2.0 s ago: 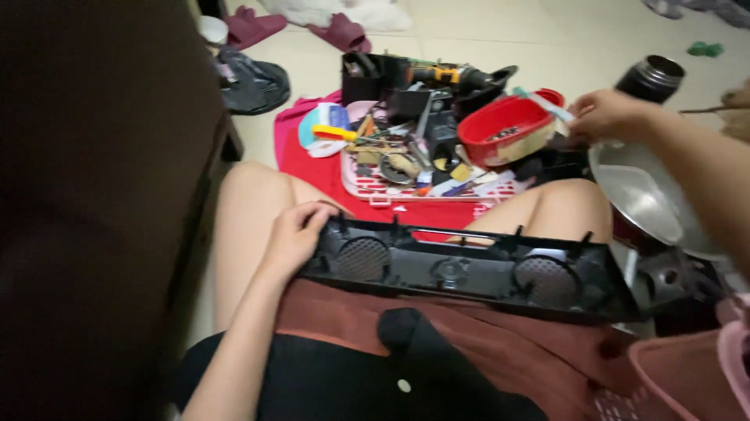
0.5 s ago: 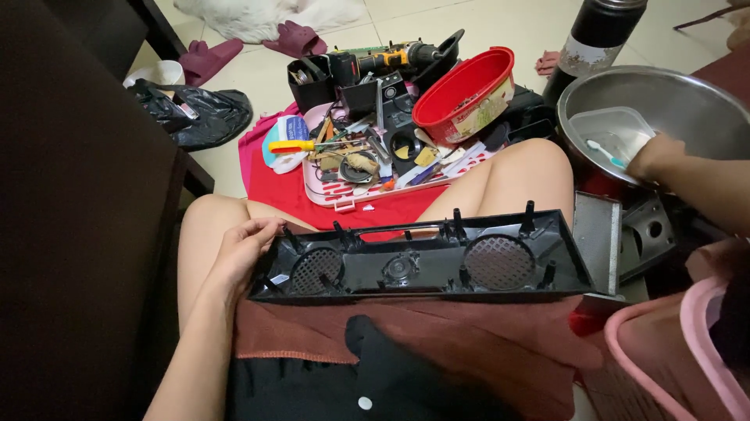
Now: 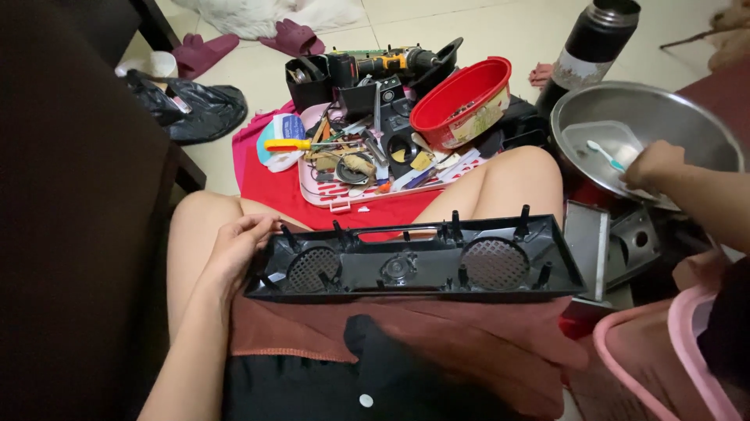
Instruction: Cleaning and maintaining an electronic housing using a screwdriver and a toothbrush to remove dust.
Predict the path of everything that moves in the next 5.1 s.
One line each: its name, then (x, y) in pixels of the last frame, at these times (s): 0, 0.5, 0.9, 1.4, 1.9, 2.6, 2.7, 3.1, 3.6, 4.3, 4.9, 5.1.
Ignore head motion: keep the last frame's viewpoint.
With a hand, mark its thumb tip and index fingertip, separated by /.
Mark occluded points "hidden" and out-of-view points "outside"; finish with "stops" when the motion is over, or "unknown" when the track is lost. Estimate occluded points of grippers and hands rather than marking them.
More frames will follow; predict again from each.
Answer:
white and teal toothbrush: (616, 165) (664, 143) (662, 140) (630, 160) (630, 149) (492, 108) (440, 128) (388, 153) (384, 217) (366, 221) (351, 229) (356, 226)
black plastic speaker housing: (410, 262) (412, 262) (406, 261) (408, 264) (409, 262) (387, 247) (381, 248) (370, 230) (378, 230) stops
left hand: (272, 216)/(276, 218) (275, 228)/(281, 231) (269, 232)/(278, 231) (270, 231)/(278, 231) (279, 240)/(284, 241) (260, 228)/(256, 231) (254, 227)/(250, 231) (242, 222)/(241, 226) (231, 225)/(244, 231) (235, 223)/(248, 234) stops
right hand: (708, 172)/(714, 173) (679, 156)/(685, 157) (695, 132)/(698, 139) (631, 162)/(636, 166) (643, 145)/(645, 142) (512, 120)/(511, 124) (470, 137)/(468, 137) (429, 164)/(437, 158) (404, 196)/(410, 192) (385, 205)/(387, 201) (382, 212)/(392, 224) (384, 211)/(396, 224)

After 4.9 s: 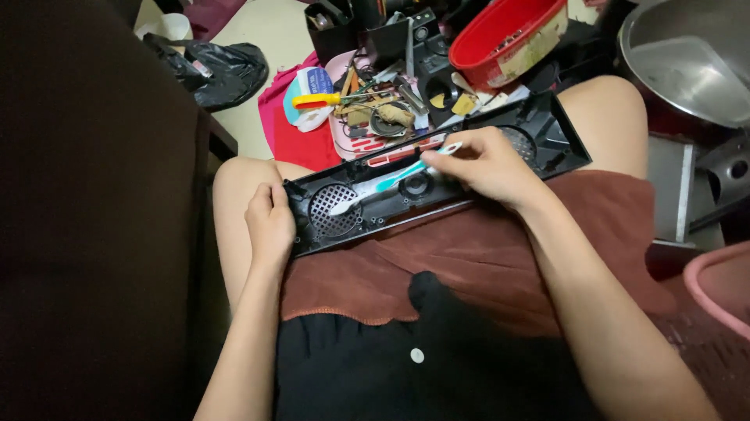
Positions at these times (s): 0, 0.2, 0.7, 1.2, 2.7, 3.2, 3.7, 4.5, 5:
white and teal toothbrush: (395, 179) (400, 175) (394, 180) (402, 171) (396, 173) (391, 178) (393, 181) (373, 193) (374, 193)
black plastic speaker housing: (424, 179) (424, 179) (424, 180) (425, 180) (424, 181) (420, 180) (419, 192) (415, 194) (408, 194)
right hand: (427, 158)/(439, 169) (429, 156)/(444, 169) (426, 167)/(436, 172) (430, 157)/(439, 166) (428, 169)/(432, 154) (426, 171)/(430, 157) (423, 185)/(426, 169) (412, 192)/(413, 180) (412, 188)/(413, 177)

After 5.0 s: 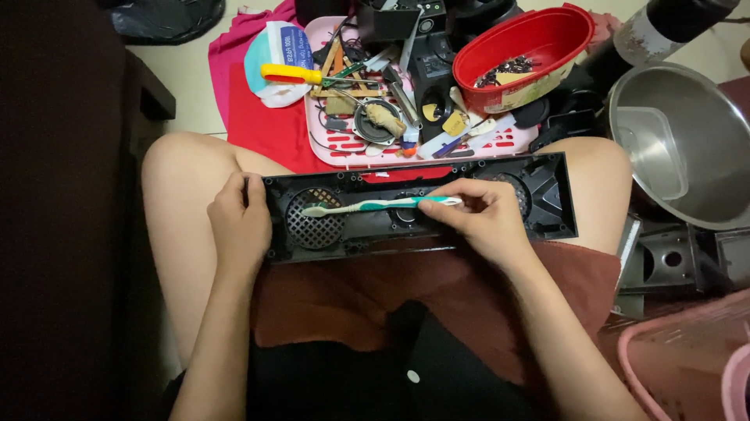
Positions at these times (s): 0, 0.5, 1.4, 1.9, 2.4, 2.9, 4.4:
white and teal toothbrush: (381, 205) (386, 200) (389, 202) (393, 210) (413, 207) (407, 226) (407, 232)
black plastic speaker housing: (410, 207) (413, 209) (412, 209) (417, 210) (427, 208) stops
left hand: (251, 178)/(265, 190) (249, 175)/(265, 189) (251, 175)/(264, 189) (248, 178)/(261, 189) (251, 192)/(256, 184) (238, 192)/(256, 191) (247, 191)/(263, 189)
right hand: (428, 211)/(430, 197) (429, 206)/(434, 193) (436, 210)/(439, 198) (436, 215)/(442, 203) (451, 211)/(460, 197) (455, 210)/(459, 201) (460, 214)/(465, 201)

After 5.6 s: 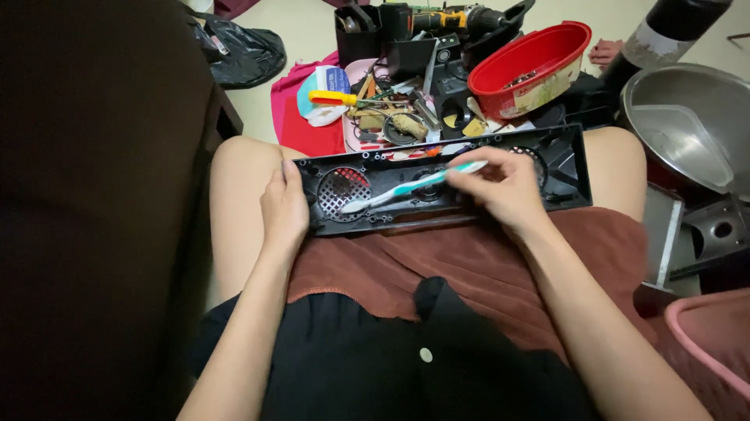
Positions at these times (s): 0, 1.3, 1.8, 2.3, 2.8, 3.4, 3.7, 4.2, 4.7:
white and teal toothbrush: (412, 186) (414, 183) (414, 180) (411, 181) (414, 195) (479, 174) (494, 178) (485, 177) (501, 181)
black plastic speaker housing: (436, 182) (435, 181) (434, 183) (434, 183) (441, 189) (485, 176) (493, 181) (485, 181) (515, 179)
reddish-brown towel: (457, 263) (457, 263) (457, 263) (457, 263) (457, 263) (457, 263) (457, 263) (457, 263) (477, 289)
left hand: (289, 160)/(297, 170) (291, 162)/(299, 176) (292, 161)/(301, 175) (292, 162)/(301, 175) (301, 166)/(300, 179) (292, 132)/(327, 139) (315, 131)/(341, 139) (300, 152)/(343, 169) (352, 205)/(365, 199)
right hand: (446, 179)/(451, 162) (449, 177)/(452, 161) (449, 173)/(454, 157) (450, 174)/(453, 157) (458, 182)/(462, 169) (550, 155)/(550, 151) (566, 160)/(563, 159) (553, 156)/(551, 155) (563, 161)/(577, 163)

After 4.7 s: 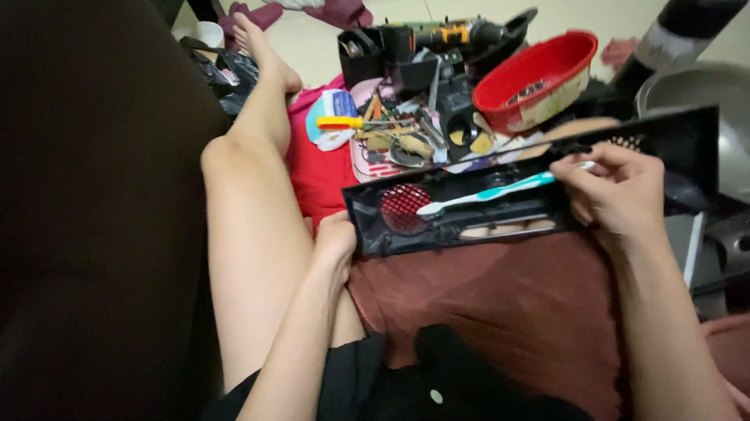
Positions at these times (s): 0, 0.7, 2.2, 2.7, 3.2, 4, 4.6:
white and teal toothbrush: (502, 191) (482, 200) (441, 147) (388, 147) (361, 167) (463, 146) (485, 147)
black plastic speaker housing: (516, 187) (501, 194) (441, 149) (386, 149) (342, 159) (428, 98) (441, 121)
reddish-brown towel: (486, 298) (476, 304) (451, 276) (359, 300) (289, 323) (290, 325) (363, 287)
left hand: (357, 218)/(371, 212) (329, 259)/(324, 236) (243, 149)/(258, 154) (186, 175)/(209, 172) (202, 258)/(239, 252) (230, 241)/(187, 227) (388, 221)/(375, 223)
right hand: (564, 167)/(578, 169) (530, 177)/(541, 178) (501, 121)/(509, 122) (443, 116)/(452, 120) (395, 148)/(404, 154) (468, 144)/(471, 150) (496, 146)/(505, 153)

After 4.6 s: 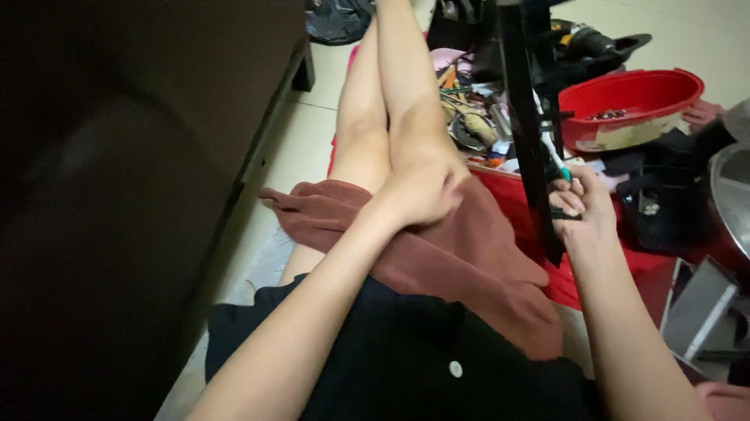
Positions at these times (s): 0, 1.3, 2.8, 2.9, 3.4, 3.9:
white and teal toothbrush: (560, 165) (447, 152) (391, 136) (371, 143) (364, 130) (373, 137)
black plastic speaker housing: (527, 123) (425, 143) (426, 115) (421, 115) (400, 112) (408, 118)
reddish-brown towel: (428, 251) (422, 242) (367, 240) stops
left hand: (452, 198)/(439, 196) (307, 150)/(315, 147) (303, 117)/(313, 114) (293, 123)/(306, 117) (263, 110)/(277, 102) (274, 109)/(291, 101)
right hand: (573, 169)/(579, 178) (489, 145)/(512, 151) (430, 120)/(441, 124) (401, 150)/(413, 150) (398, 157)/(380, 142) (400, 168)/(385, 143)

